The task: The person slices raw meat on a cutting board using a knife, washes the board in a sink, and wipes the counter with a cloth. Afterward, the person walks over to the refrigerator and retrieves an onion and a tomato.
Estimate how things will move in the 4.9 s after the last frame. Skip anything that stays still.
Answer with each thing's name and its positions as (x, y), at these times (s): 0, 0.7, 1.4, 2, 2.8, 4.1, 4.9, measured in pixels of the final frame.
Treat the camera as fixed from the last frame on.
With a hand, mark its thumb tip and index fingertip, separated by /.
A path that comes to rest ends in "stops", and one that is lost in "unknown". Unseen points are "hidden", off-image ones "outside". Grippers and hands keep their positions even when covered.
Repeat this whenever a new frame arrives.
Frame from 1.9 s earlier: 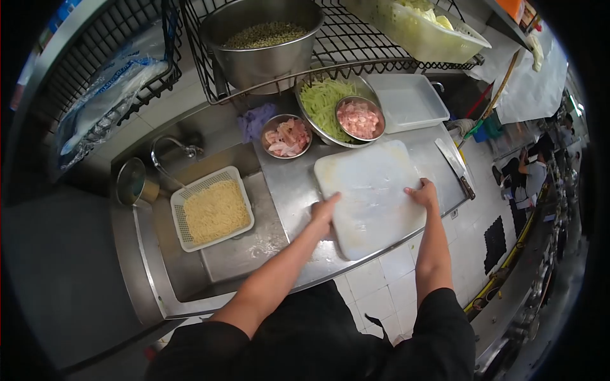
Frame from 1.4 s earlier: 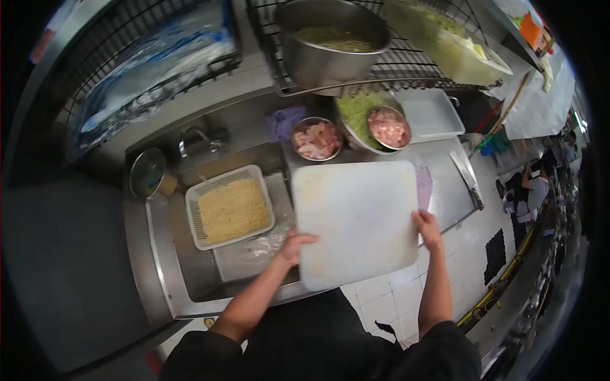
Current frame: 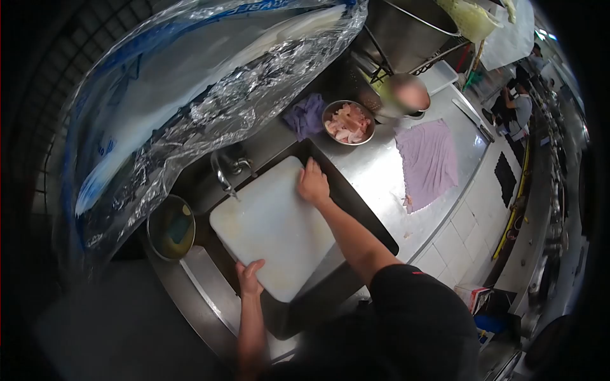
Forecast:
white cutting board: (274, 229) (288, 216) (273, 225) (273, 204) (271, 203) (290, 216) (295, 215)
left hand: (260, 259)/(254, 243) (262, 240)/(260, 225) (248, 263)/(243, 247) (234, 223)/(237, 213) (251, 237)/(249, 225) (252, 217)/(262, 214) (267, 234)/(268, 225)
right hand: (301, 170)/(308, 161) (276, 218)/(282, 199) (319, 190)/(324, 189) (326, 180)/(332, 179) (296, 207)/(309, 190) (316, 205)/(324, 193) (245, 140)/(232, 159)

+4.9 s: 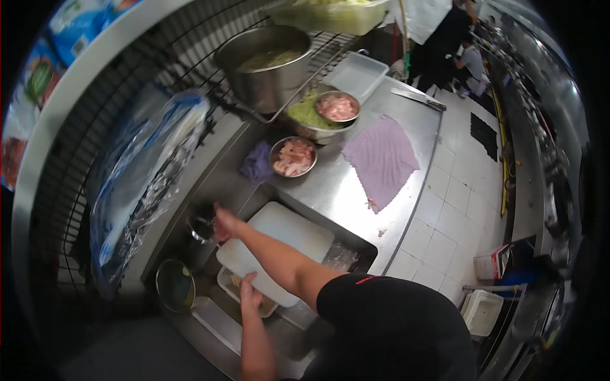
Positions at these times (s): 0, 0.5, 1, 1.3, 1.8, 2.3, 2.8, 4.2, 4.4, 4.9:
white cutting board: (274, 250) (293, 287) (306, 316) (306, 319) (369, 267) (401, 221) (403, 228) (430, 210) (430, 203) (407, 160)
light purple cloth: (381, 161) (379, 162) (358, 221) (341, 286) (405, 140) (400, 153) (398, 173) (403, 151) (400, 152) (408, 122)
left hand: (255, 272)/(255, 265) (266, 322)/(261, 308) (283, 369)/(265, 355) outside/(255, 359) (337, 345)/(306, 322) (379, 278)/(355, 268) (389, 264)/(365, 257) (429, 261)/(402, 256) (430, 251)/(406, 246) (394, 180)/(387, 175)
right hand: (212, 201)/(209, 219) (386, 145)/(391, 129) (372, 235)/(365, 224) (341, 272)/(335, 266) (412, 124)/(412, 110) (401, 179)/(397, 175) (383, 133)/(380, 129) (377, 165)/(365, 164) (379, 169)/(365, 169) (413, 106)/(408, 109)

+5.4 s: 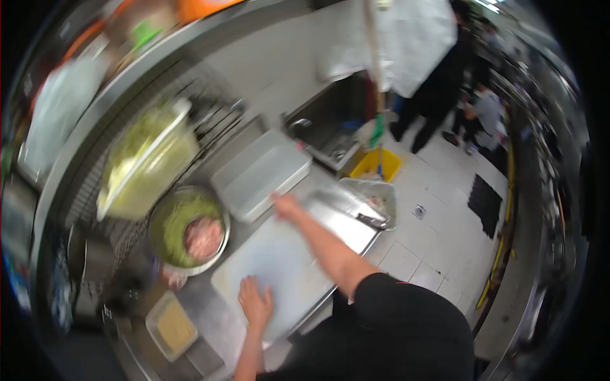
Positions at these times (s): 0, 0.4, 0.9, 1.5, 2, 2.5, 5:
translucent plastic tub: (261, 175) (281, 168) (412, 337) outside outside hidden hidden
left hand: (269, 288)/(254, 278) (300, 290)/(283, 274) (362, 332)/(363, 322) outside outside outside unknown
right hand: (270, 190)/(275, 206) (292, 173)/(294, 181) (407, 360)/(404, 362) outside outside unknown

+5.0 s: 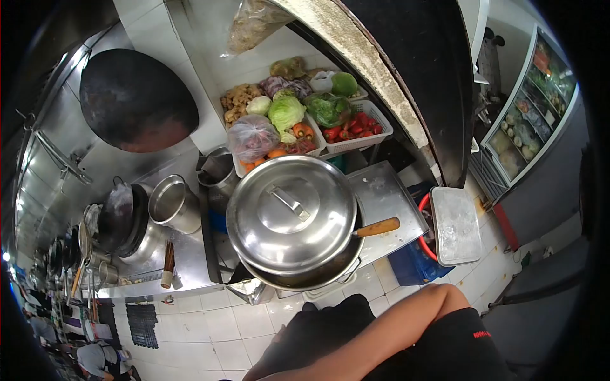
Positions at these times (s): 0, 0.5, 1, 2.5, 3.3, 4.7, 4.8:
glass refrigerator door: (530, 107) (530, 107) (530, 107) (530, 107) (533, 102) (519, 88) (519, 88)

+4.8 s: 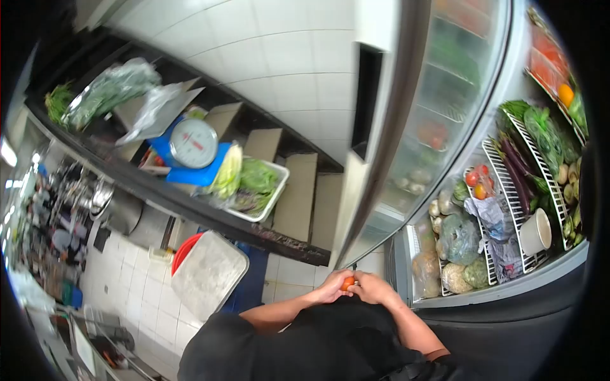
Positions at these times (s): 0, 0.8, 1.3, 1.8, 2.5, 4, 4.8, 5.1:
tomato: (348, 283) (224, 349) (137, 351) (104, 325) (77, 304) hidden hidden hidden
left hand: (352, 271)/(353, 275) (219, 334)/(227, 336) (125, 340)/(133, 345) (98, 318)/(104, 320) (71, 297)/(77, 300) unknown
right hand: (351, 284)/(355, 278) (220, 346)/(223, 340) (138, 346)/(139, 346) (105, 325)/(104, 321) (76, 301)/(78, 301) (88, 264)/(89, 262) (74, 267)/(76, 266) (66, 265)/(68, 264)

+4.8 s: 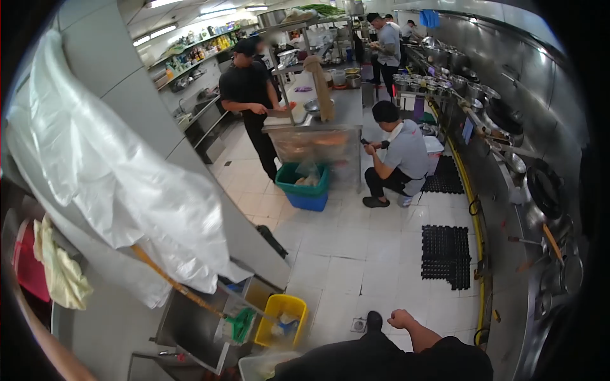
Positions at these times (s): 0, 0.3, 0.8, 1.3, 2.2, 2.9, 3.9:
tomato: hidden hidden (314, 142) (281, 150) (210, 126) hidden hidden
red onion: hidden (98, 352) (291, 240) (275, 159) (205, 130) hidden hidden
right hand: (387, 318)/(391, 316) (382, 269)/(385, 274) (320, 130)/(307, 129) (278, 146)/(275, 145) (239, 154)/(244, 156) (242, 151)/(244, 154) (255, 115)/(257, 117)

